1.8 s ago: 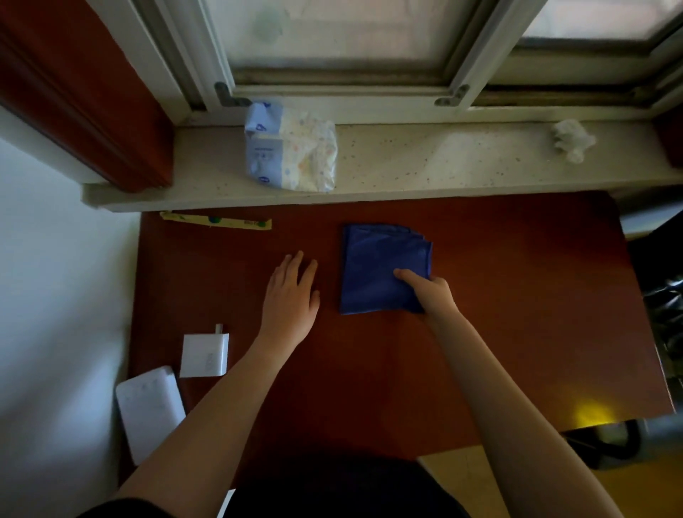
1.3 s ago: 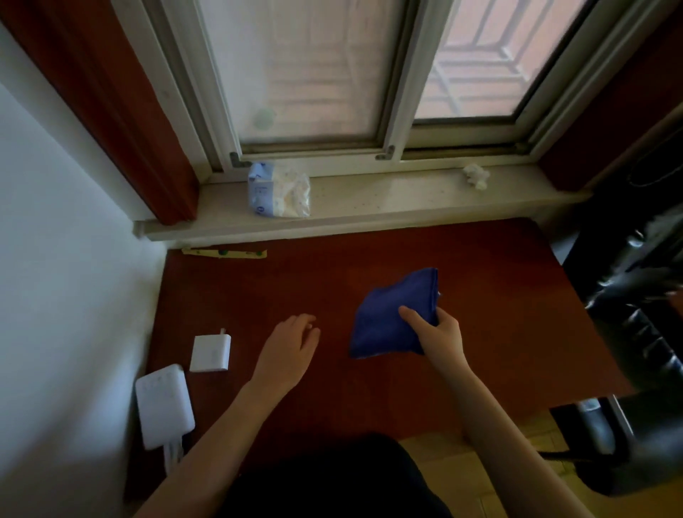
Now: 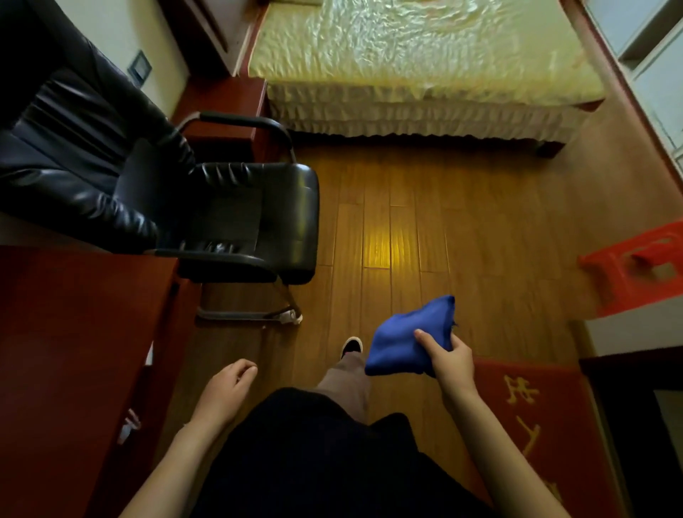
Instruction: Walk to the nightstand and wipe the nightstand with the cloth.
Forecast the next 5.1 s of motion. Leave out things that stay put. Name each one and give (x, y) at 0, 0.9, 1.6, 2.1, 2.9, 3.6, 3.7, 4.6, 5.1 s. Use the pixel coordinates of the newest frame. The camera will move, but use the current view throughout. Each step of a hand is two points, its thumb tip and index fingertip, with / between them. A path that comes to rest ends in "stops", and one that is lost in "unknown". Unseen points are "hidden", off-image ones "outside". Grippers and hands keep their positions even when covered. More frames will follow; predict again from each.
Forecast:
blue cloth: (411, 340) (508, 121) (422, 15) outside (243, 29) (239, 89) (236, 85) (242, 81) (209, 86)
left hand: (255, 366)/(259, 367) (403, 137)/(402, 144) (354, 67)/(359, 71) (320, 28)/(323, 35) (244, 60)/(237, 68) (234, 119)/(222, 121) stops
right hand: (417, 333)/(423, 328) (509, 117)/(509, 121) (420, 14)/(422, 18) outside (242, 30)/(239, 28) (247, 86)/(247, 78) (243, 85)/(233, 72) (249, 91)/(239, 89) (206, 96)/(194, 92)

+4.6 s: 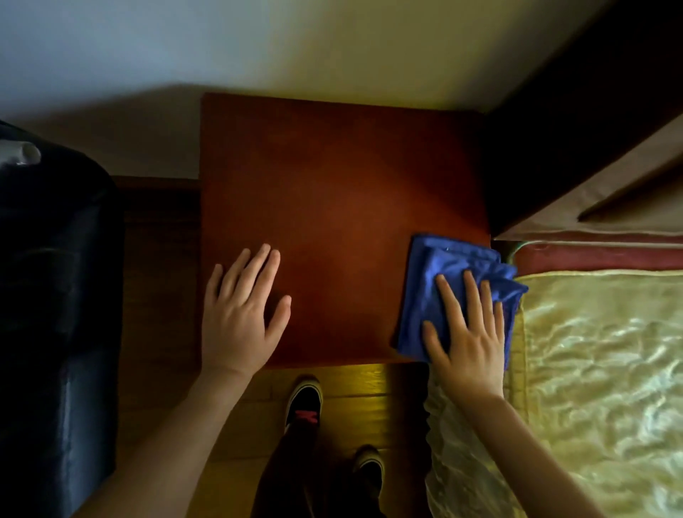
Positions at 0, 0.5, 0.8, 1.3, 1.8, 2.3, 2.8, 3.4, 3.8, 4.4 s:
blue cloth: (457, 299) (432, 187) (409, 331) (380, 180) (350, 204) (379, 307) (343, 162) (389, 313) (279, 149) (270, 243)
left hand: (286, 295)/(272, 253) (285, 294)/(271, 253) (285, 297)/(271, 254) (286, 294)/(274, 253) (284, 295)/(273, 253) (286, 295)/(274, 254) (283, 294)/(273, 253) (245, 292)/(218, 259) (211, 306)/(210, 307) (208, 303)/(209, 300)
right hand: (427, 321)/(442, 280) (388, 186)/(404, 145) (361, 347)/(375, 299) (335, 181)/(348, 139) (306, 204)/(311, 162) (341, 326)/(341, 279) (303, 175)/(301, 132) (350, 333)/(343, 288) (235, 169)/(226, 122) (222, 270)/(207, 224)

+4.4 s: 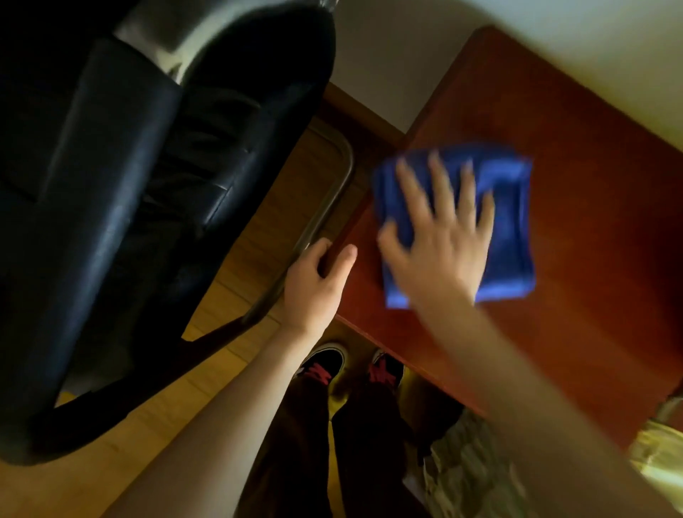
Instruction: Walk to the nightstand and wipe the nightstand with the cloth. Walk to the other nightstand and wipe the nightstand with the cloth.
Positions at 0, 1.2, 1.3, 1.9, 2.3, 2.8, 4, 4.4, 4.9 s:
blue cloth: (455, 225) (479, 325) (479, 364) (528, 286) (506, 353) (495, 356) hidden hidden hidden
left hand: (354, 243)/(346, 237) (345, 240)/(346, 272) (346, 240)/(340, 274) (342, 246)/(360, 261) (358, 270)/(346, 243) (348, 295)/(326, 255) unknown
right hand: (389, 221)/(404, 167) (427, 334)/(452, 283) (423, 373)/(448, 324) (473, 275)/(512, 233) (500, 358)/(554, 330) (505, 380)/(504, 390) unknown

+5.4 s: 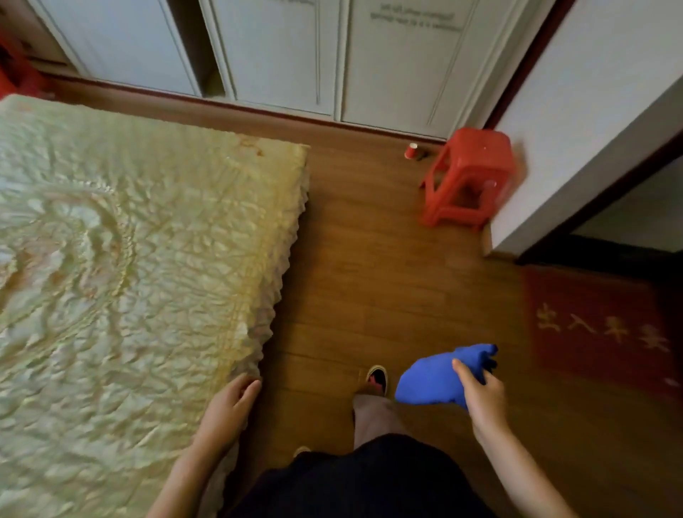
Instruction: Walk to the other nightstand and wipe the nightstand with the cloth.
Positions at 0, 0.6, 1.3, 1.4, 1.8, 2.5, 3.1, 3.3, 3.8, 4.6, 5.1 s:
blue cloth: (445, 377) (448, 244) (439, 112) (438, 101) (388, 45) outside outside outside outside outside outside
left hand: (260, 383)/(267, 383) (328, 261)/(335, 262) (332, 92)/(335, 97) (333, 79)/(337, 85) (312, 55)/(317, 57) (241, 27)/(247, 30) (163, 3)/(167, 4) (138, 6)/(144, 9) outside outside outside
right hand: (455, 362)/(460, 359) (455, 234)/(455, 235) (445, 100)/(450, 109) (444, 87)/(450, 99) (388, 37)/(391, 44) outside outside outside outside outside outside

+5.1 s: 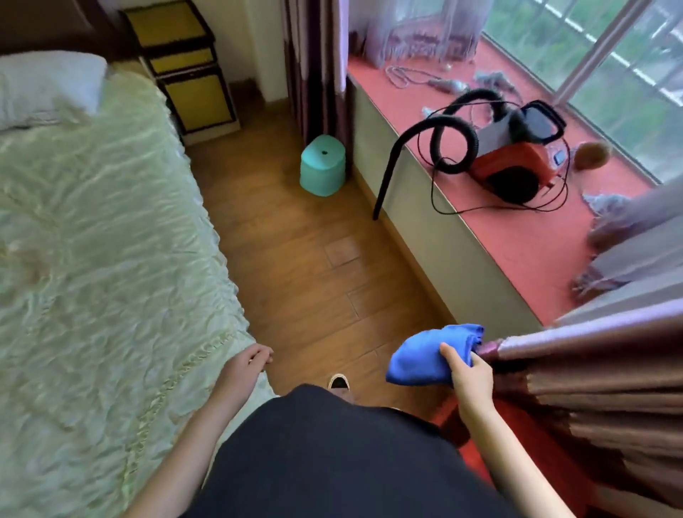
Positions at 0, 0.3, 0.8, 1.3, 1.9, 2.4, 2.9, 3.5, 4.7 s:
blue cloth: (432, 356) (441, 261) (343, 125) (275, 54) (239, 7) outside (185, 22) (180, 10) (179, 29)
left hand: (265, 352)/(277, 359) (283, 257)/(294, 260) (232, 180)/(243, 180) (176, 104)/(184, 104) (144, 23)/(148, 22) outside (130, 41)/(139, 51) stops
right hand: (444, 348)/(443, 349) (449, 252)/(448, 258) (344, 115)/(346, 120) (277, 46)/(280, 47) outside/(245, 3) outside (189, 21)/(193, 23) (169, 13)/(171, 6) (172, 36)/(172, 30)

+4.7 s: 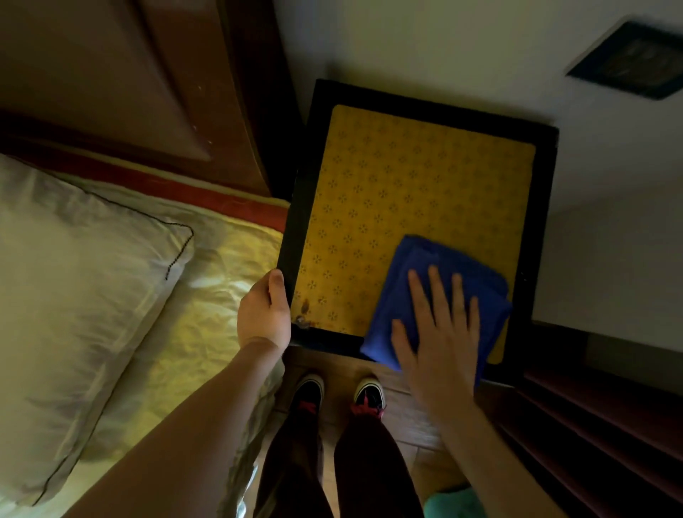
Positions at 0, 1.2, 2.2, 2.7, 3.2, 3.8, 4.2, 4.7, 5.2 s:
blue cloth: (437, 308) (376, 132) (358, 218) (399, 127) (444, 302) (494, 297) (410, 295) (407, 295) hidden
left hand: (274, 269)/(286, 297) (275, 270)/(291, 282) (274, 270)/(288, 274) (274, 270)/(286, 273) (273, 268)/(283, 275) (272, 269)/(281, 290) (272, 270)/(290, 282) (274, 292)/(284, 297) unknown
right hand: (399, 319)/(418, 276) (335, 130)/(351, 88) (324, 230)/(330, 185) (359, 125)/(375, 85) (406, 305)/(422, 262) (460, 295)/(483, 259) (388, 301)/(407, 259) (402, 322)/(416, 335) unknown

